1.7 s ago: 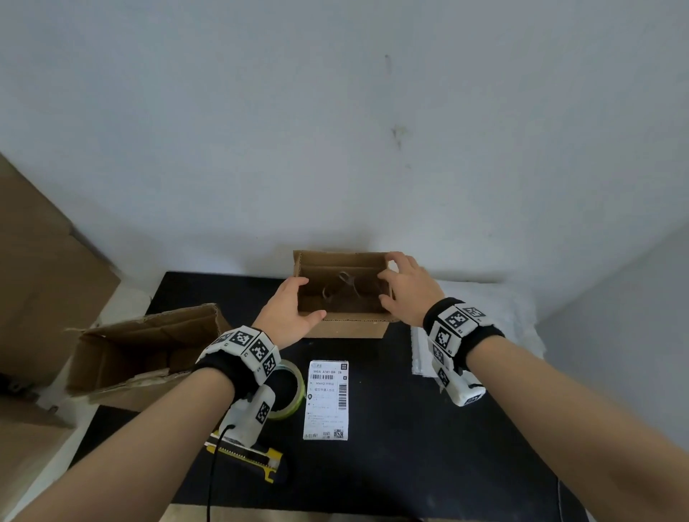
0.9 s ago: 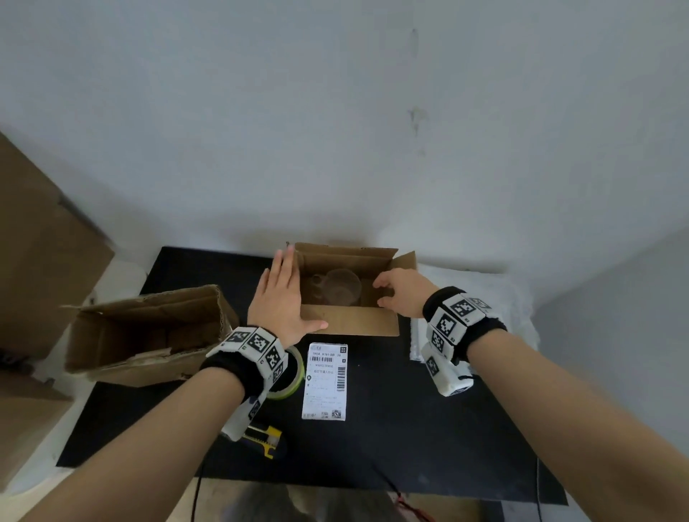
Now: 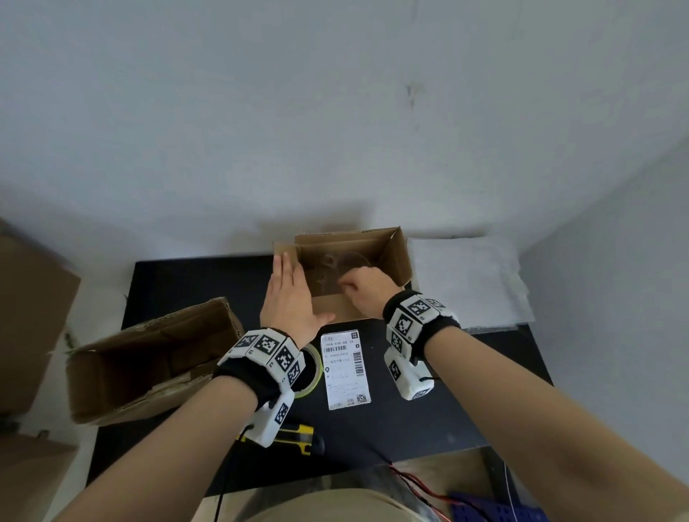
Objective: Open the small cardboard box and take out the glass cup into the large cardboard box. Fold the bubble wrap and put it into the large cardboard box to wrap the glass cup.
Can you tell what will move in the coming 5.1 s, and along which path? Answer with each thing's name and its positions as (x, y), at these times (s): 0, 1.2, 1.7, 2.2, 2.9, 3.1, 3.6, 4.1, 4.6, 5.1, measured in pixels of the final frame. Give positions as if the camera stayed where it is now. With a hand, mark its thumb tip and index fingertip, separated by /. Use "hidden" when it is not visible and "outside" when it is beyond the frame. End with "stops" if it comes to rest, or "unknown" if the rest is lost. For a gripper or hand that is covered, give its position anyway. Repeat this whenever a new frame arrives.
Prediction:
bubble wrap sheet: (466, 282) (466, 282) (466, 282) (462, 282) (492, 263) (509, 254) (530, 258) (543, 284) (539, 270) (520, 288)
left hand: (335, 310)/(297, 255) (391, 278)/(394, 261) (459, 301)/(459, 286) (449, 311)/(443, 287) (467, 279)/(467, 283) (481, 269)/(476, 269) (521, 288)/(506, 286) (487, 275)/(482, 240) (484, 258)/(480, 256) (463, 241)/(479, 245)
right hand: (346, 284)/(336, 280) (417, 275)/(416, 256) (484, 302)/(483, 287) (476, 308)/(474, 283) (503, 277)/(501, 266) (543, 257)/(565, 246) (535, 270)/(542, 255) (600, 287)/(599, 264) (606, 285)/(595, 266) (588, 280)/(584, 274)

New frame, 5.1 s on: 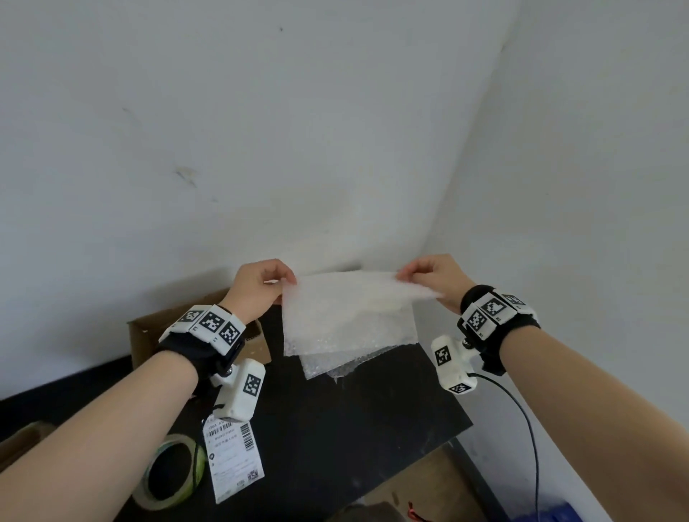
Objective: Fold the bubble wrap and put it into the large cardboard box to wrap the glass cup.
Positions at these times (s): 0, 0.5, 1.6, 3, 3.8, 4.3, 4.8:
open cardboard box with flaps: (162, 332) (162, 332) (162, 332) (195, 358) (190, 337) stops
bubble wrap sheet: (350, 310) (308, 321) (166, 304) (176, 334) (166, 356) (164, 360) (166, 353)
left hand: (286, 284)/(295, 284) (267, 285)/(258, 288) (111, 327)/(100, 309) (169, 384)/(171, 378) (164, 389)/(151, 373) (162, 385)/(159, 357) (274, 295)/(274, 284)
right hand: (409, 283)/(399, 280) (338, 266)/(337, 255) (193, 300)/(185, 287) (169, 307)/(160, 296) (170, 360)/(159, 357) (176, 362)/(171, 362) (298, 284)/(292, 274)

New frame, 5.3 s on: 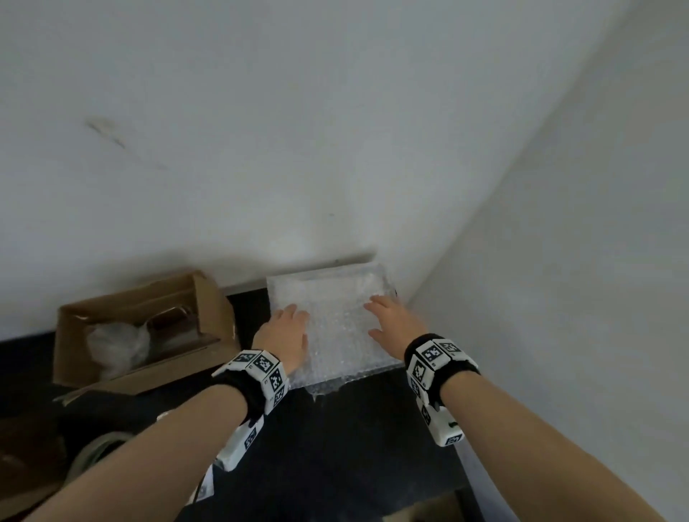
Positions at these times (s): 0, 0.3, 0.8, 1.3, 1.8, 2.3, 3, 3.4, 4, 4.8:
open cardboard box with flaps: (145, 337) (145, 337) (145, 337) (145, 337) (145, 337) (145, 337) (145, 337) (145, 337) (145, 337) (144, 353)
bubble wrap sheet: (334, 323) (332, 323) (336, 327) (321, 324) (338, 337) (333, 334) (277, 294) (186, 290) (73, 347) (82, 335)
left hand: (304, 331)/(306, 311) (299, 341)/(302, 314) (289, 324)/(300, 316) (263, 292)/(291, 288) (316, 325)/(305, 250) (324, 303)/(309, 307) (246, 290)/(252, 268) (146, 313)/(133, 290) (32, 332)/(27, 308) (66, 296)/(48, 281)
right hand: (370, 329)/(364, 303) (374, 342)/(361, 313) (374, 334)/(363, 322) (356, 290)/(352, 261) (353, 271)/(349, 264) (355, 266)/(365, 235) (317, 297)/(309, 283) (256, 288)/(238, 262) (124, 302)/(122, 272) (207, 319)/(202, 315)

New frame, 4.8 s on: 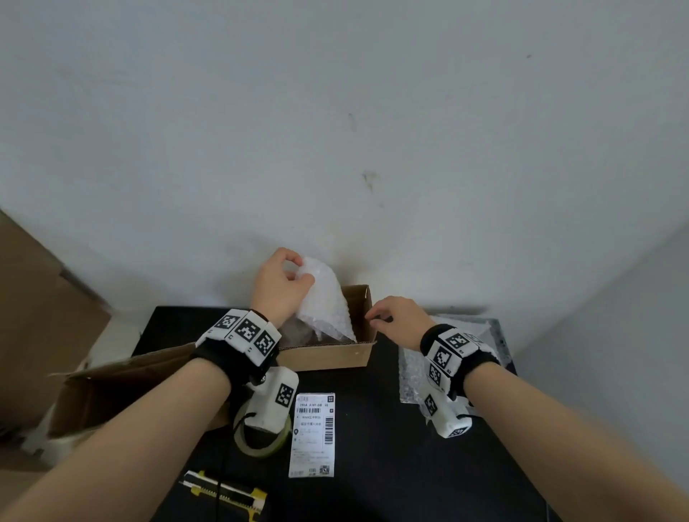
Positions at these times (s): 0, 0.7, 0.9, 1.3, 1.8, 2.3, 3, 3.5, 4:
bubble wrap sheet: (323, 301) (351, 321) (354, 313) (359, 322) (342, 320) (340, 323) (347, 321) (339, 318) (339, 318)
left hand: (308, 275)/(304, 263) (335, 296)/(340, 290) (342, 305)/(341, 282) (351, 329)/(355, 316) (357, 355)/(356, 351) (361, 362)/(355, 342) (361, 350)/(351, 333) (409, 323)/(415, 306) (430, 365)/(436, 347)
right hand: (372, 319)/(365, 316) (387, 324)/(379, 323) (388, 324)/(380, 321) (381, 329)/(359, 316) (360, 348)/(356, 340) (363, 336)/(348, 320) (364, 327)/(357, 312) (432, 315)/(428, 296) (479, 379)/(471, 352)

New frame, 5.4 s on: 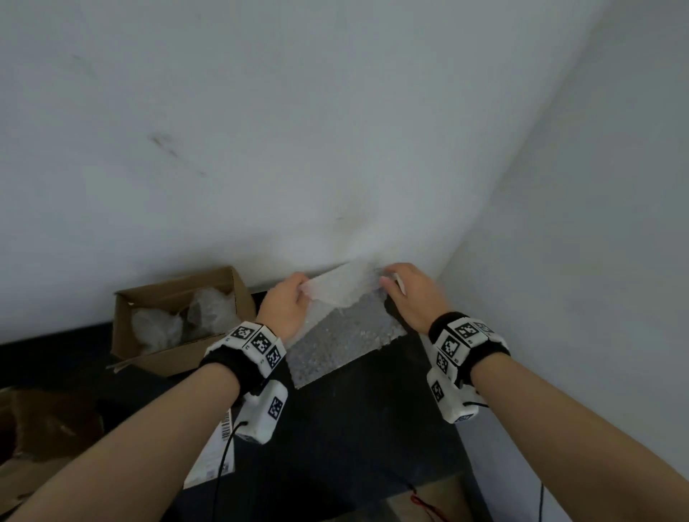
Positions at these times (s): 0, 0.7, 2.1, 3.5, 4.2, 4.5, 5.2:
bubble wrap sheet: (342, 288) (228, 299) (43, 295) (69, 312) (115, 296) (130, 305) (152, 306)
left hand: (306, 288)/(311, 291) (193, 292)/(220, 286) (43, 314)/(13, 253) (100, 300)/(96, 291) (88, 296)/(77, 288) (102, 310)/(88, 299) (115, 327)/(123, 278)
right hand: (382, 277)/(385, 267) (324, 241)/(310, 226) (176, 265)/(199, 223) (170, 264)/(174, 251) (210, 279)/(216, 264) (216, 290)/(223, 278) (227, 300)/(232, 250)

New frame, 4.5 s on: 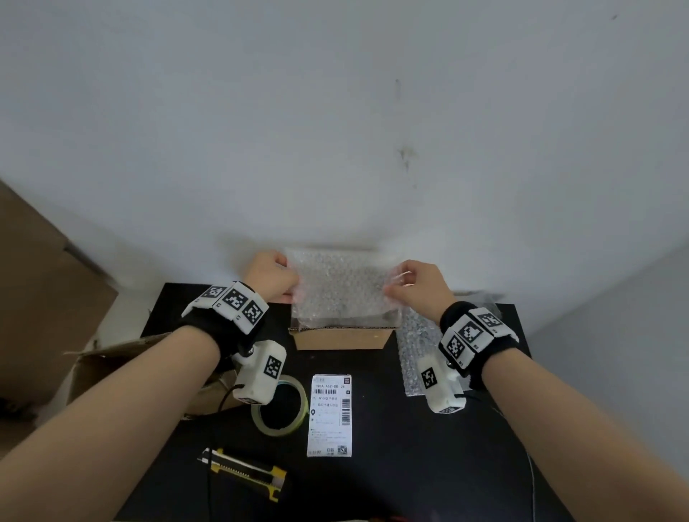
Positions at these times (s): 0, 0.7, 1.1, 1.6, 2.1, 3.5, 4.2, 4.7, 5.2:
bubble wrap sheet: (343, 286) (347, 291) (349, 302) (343, 305) (343, 302) (338, 304) (325, 304) (317, 304) (320, 302)
left hand: (293, 281)/(293, 269) (291, 297)/(306, 257) (298, 302)/(316, 274) (297, 309)/(316, 284) (306, 313)/(328, 276) (334, 325)/(307, 352) (325, 330)/(314, 316) (301, 375)/(314, 335) (310, 344)/(309, 326)
right hand: (385, 289)/(390, 280) (386, 300)/(398, 256) (388, 290)/(384, 284) (377, 309)/(377, 297) (395, 309)/(366, 293) (373, 324)/(369, 329) (356, 325)/(337, 300) (309, 334)/(300, 296) (325, 319)/(319, 302)

